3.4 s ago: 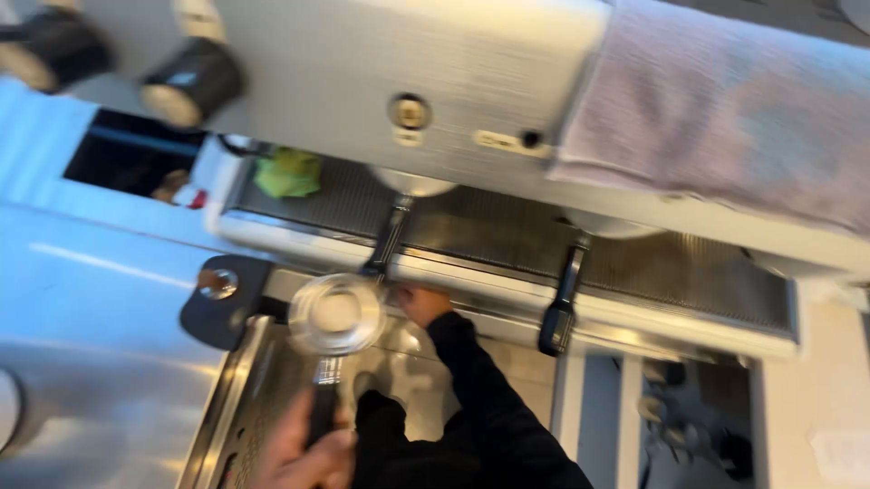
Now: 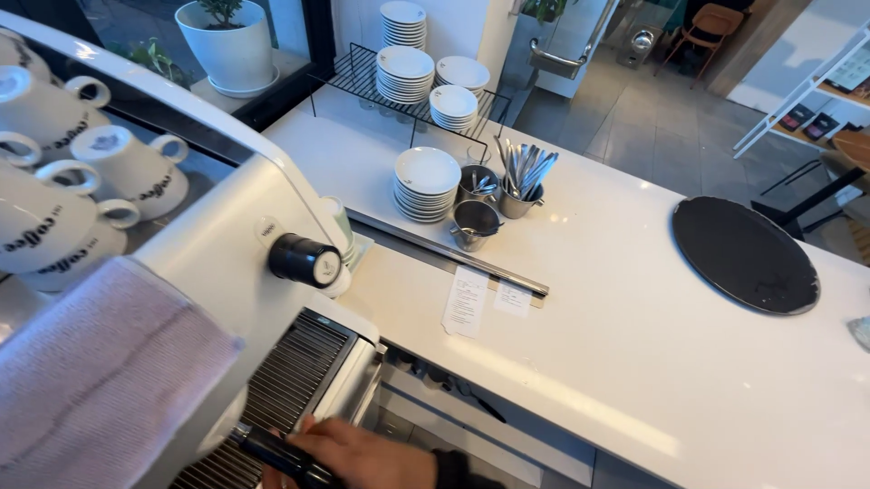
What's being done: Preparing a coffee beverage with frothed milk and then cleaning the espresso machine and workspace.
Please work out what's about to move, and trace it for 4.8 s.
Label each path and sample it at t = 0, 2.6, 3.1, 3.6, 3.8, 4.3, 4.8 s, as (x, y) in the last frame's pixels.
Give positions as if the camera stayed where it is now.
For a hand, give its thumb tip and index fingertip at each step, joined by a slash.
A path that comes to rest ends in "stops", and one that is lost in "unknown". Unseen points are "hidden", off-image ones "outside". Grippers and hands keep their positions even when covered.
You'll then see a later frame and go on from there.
black-handled steel portafilter: (269, 450) (267, 483) stops
right hand: (320, 476)/(308, 445) outside outside outside outside outside outside

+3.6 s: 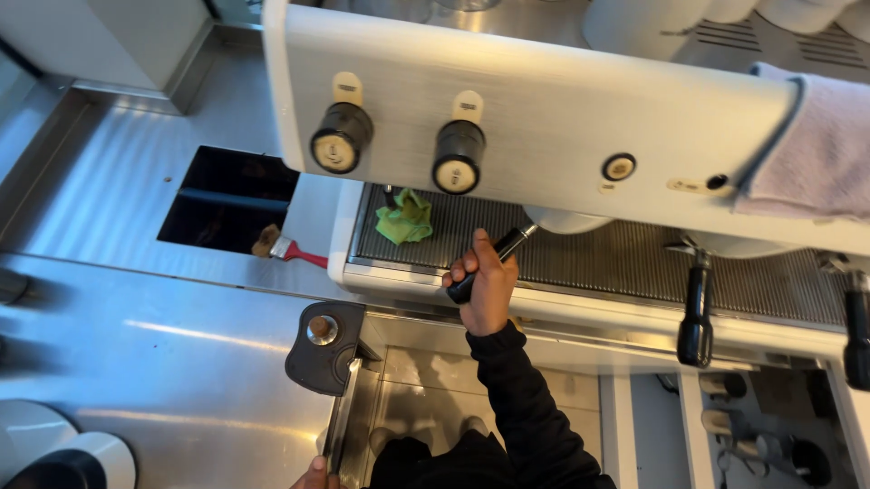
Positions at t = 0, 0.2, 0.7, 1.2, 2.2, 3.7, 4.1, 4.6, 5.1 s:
black-handled steel portafilter: (499, 253) (522, 269) (528, 267) (527, 274) stops
brown cleaning cloth: hidden hidden hidden hidden (575, 293) (666, 351) (407, 305) (485, 307) (401, 318)
left hand: (317, 458)/(328, 473) (339, 442)/(337, 466) (493, 392)/(477, 420) (424, 422)/(411, 455) (403, 418)/(393, 442) (490, 410)/(481, 440) (396, 473)/outside (381, 467)/outside (430, 466)/outside
right hand: (484, 235)/(484, 255) (504, 253)/(504, 272) (545, 247)/(506, 273) (477, 318)/(480, 320) (555, 308)/(558, 281) (621, 342)/(627, 341) (413, 316)/(404, 299) (498, 320)/(496, 308) unknown

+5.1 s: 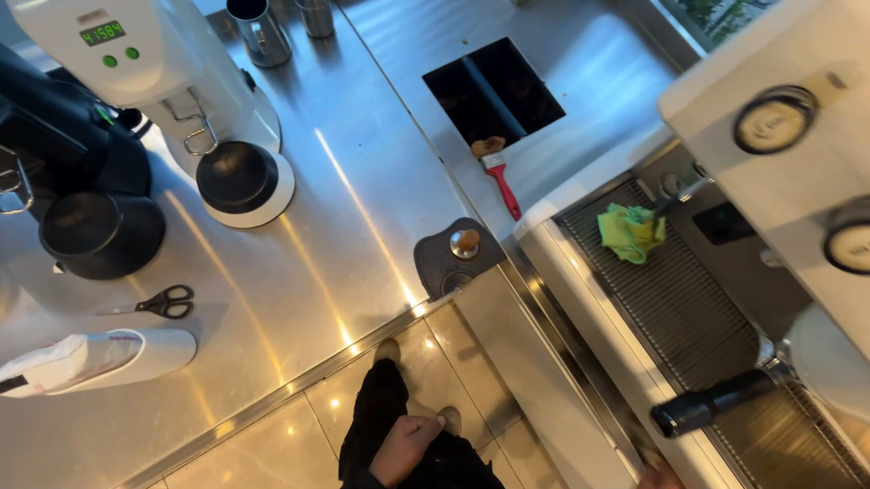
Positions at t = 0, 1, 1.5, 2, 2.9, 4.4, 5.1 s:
brown cleaning cloth: (520, 303) (382, 175) (422, 137) (470, 85) (562, 92) (437, 94) (454, 144)
left hand: (440, 418)/(427, 446) (343, 283)/(335, 308) (389, 124)/(377, 146) (390, 137)/(380, 154) (396, 138)/(386, 155) (392, 138)/(386, 149) (532, 185)/(540, 181)

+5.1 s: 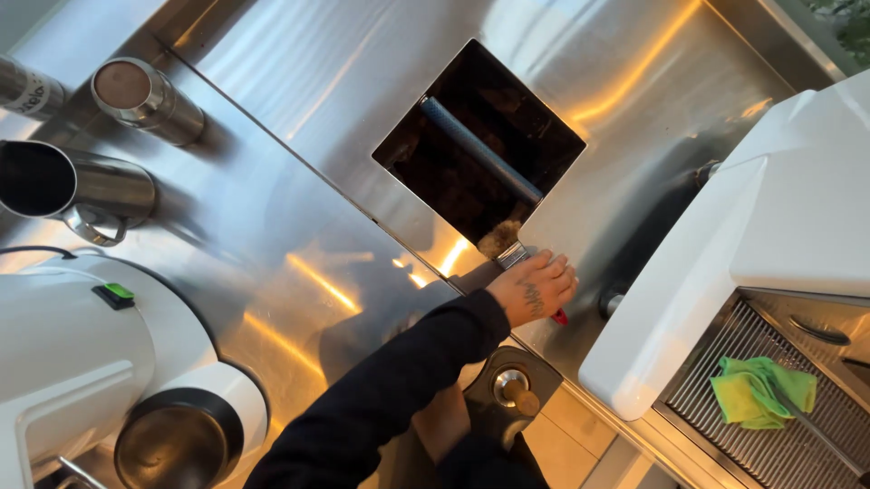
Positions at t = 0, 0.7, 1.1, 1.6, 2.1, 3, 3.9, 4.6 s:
brown cleaning cloth: (428, 231) (474, 296) (564, 236) (605, 164) (469, 284) outside outside outside
red-handled brush: (519, 264) (347, 176) (346, 226) (348, 218) stops
left hand: (557, 290)/(565, 281) (308, 195)/(295, 187) (314, 249)/(305, 252) (307, 268)/(281, 268) (331, 319)/(321, 312) outside outside outside
right hand: (411, 395)/(412, 374) (482, 324)/(476, 288) (511, 252)/(553, 236) (571, 154)/(620, 157) (422, 317)/(442, 277) outside outside outside

